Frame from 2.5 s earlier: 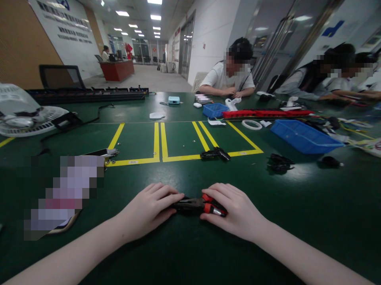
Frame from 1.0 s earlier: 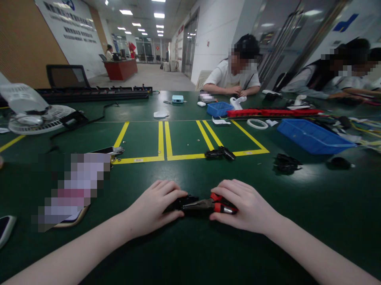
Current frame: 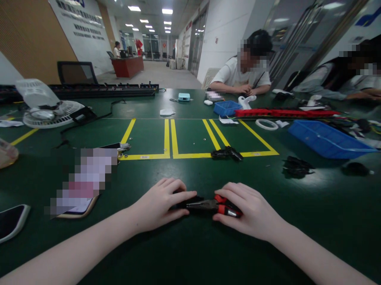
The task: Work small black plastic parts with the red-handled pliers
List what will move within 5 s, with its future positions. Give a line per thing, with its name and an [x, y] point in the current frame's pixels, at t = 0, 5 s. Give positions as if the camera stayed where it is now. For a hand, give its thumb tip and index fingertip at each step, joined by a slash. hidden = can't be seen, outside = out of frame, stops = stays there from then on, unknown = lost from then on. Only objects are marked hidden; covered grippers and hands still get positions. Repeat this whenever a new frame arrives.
left hand: [184, 210]/[198, 193] [193, 219]/[207, 203]

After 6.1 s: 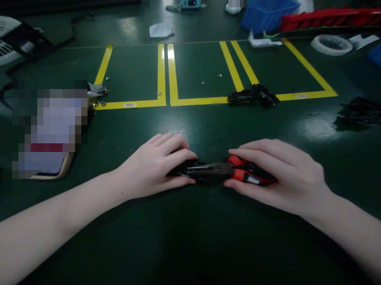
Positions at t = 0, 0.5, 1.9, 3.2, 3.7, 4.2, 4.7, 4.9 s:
left hand: [192, 177]/[195, 158] [193, 178]/[196, 158] [189, 173]/[197, 156] [189, 177]/[202, 158] [189, 177]/[203, 158] [189, 175]/[203, 155] stops

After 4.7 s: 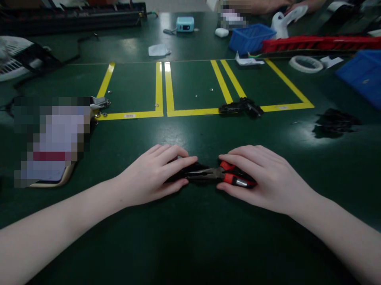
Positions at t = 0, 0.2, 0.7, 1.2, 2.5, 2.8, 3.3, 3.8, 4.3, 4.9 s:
red-handled needle-nose pliers: [228, 173] [228, 173] [228, 174] [235, 174] [234, 172] [238, 169] [249, 163] [235, 183] [229, 181] [231, 184]
small black plastic part: [189, 172] [189, 172] [188, 173] [192, 176] [184, 180] [182, 179] [178, 177] [179, 178] [178, 179] [174, 183]
left hand: [184, 178]/[197, 159] [184, 178]/[197, 159] [184, 178]/[198, 160] [185, 182]/[196, 164] [191, 192]/[182, 171] [192, 194]/[179, 169] [193, 213]/[183, 163] [188, 200]/[196, 159] [189, 202]/[195, 162] [189, 204]/[188, 167]
right hand: [220, 183]/[220, 159] [221, 183]/[220, 158] [221, 184]/[220, 162] [227, 174]/[228, 163] [249, 178]/[238, 147] [252, 174]/[246, 138] [260, 171]/[273, 131] [246, 184]/[248, 156] [240, 185]/[239, 156] [238, 190]/[233, 162]

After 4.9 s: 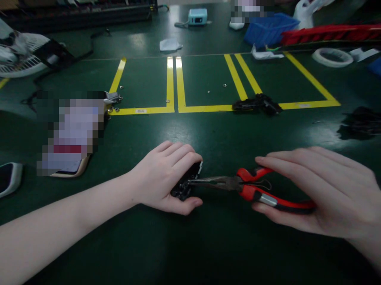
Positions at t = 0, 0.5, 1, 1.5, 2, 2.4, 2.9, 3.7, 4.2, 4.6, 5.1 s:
red-handled needle-nose pliers: [248, 184] [245, 183] [238, 178] [238, 180] [239, 185] [238, 181] stops
left hand: [203, 203]/[200, 165] [200, 197]/[197, 163] [203, 195]/[197, 160] [202, 195]/[199, 157] [203, 203]/[195, 167] [204, 201]/[197, 165] [205, 199]/[197, 163] [205, 200]/[197, 165] [203, 202]/[197, 166] [202, 196]/[199, 161] [204, 195]/[198, 161]
right hand: [254, 192]/[252, 162] [248, 191]/[250, 160] [245, 184]/[244, 161] [243, 189]/[242, 165] [245, 186]/[243, 162] [244, 183]/[243, 160] [244, 179]/[247, 156] [247, 176]/[245, 153] [242, 183]/[238, 158] [240, 188]/[238, 163] [247, 178]/[243, 156]

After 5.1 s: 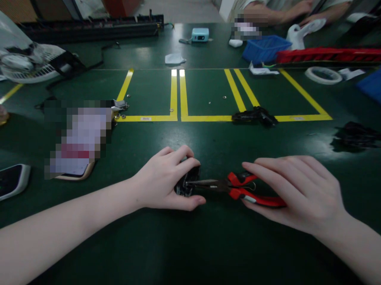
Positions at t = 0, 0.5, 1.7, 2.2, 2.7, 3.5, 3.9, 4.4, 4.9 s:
red-handled needle-nose pliers: [236, 187] [234, 186] [244, 174] [249, 170] [251, 174] [248, 176] [259, 169] [251, 176] [253, 177]
small black plastic part: [186, 182] [188, 184] [192, 173] [197, 171] [198, 169] [200, 171] [200, 171] [197, 168] [197, 166]
left hand: [204, 201]/[199, 168] [205, 203]/[200, 171] [195, 183]/[209, 154] [192, 177]/[210, 155] [192, 174]/[210, 156] [192, 172]/[211, 160] [191, 175]/[209, 161] [198, 175]/[211, 164] [196, 171]/[203, 175]
right hand: [245, 186]/[241, 165] [243, 184]/[239, 165] [251, 178]/[251, 152] [256, 177]/[258, 146] [260, 180]/[256, 150] [261, 181]/[258, 160] [266, 179]/[266, 154] [254, 183]/[254, 161] [253, 183]/[255, 160]

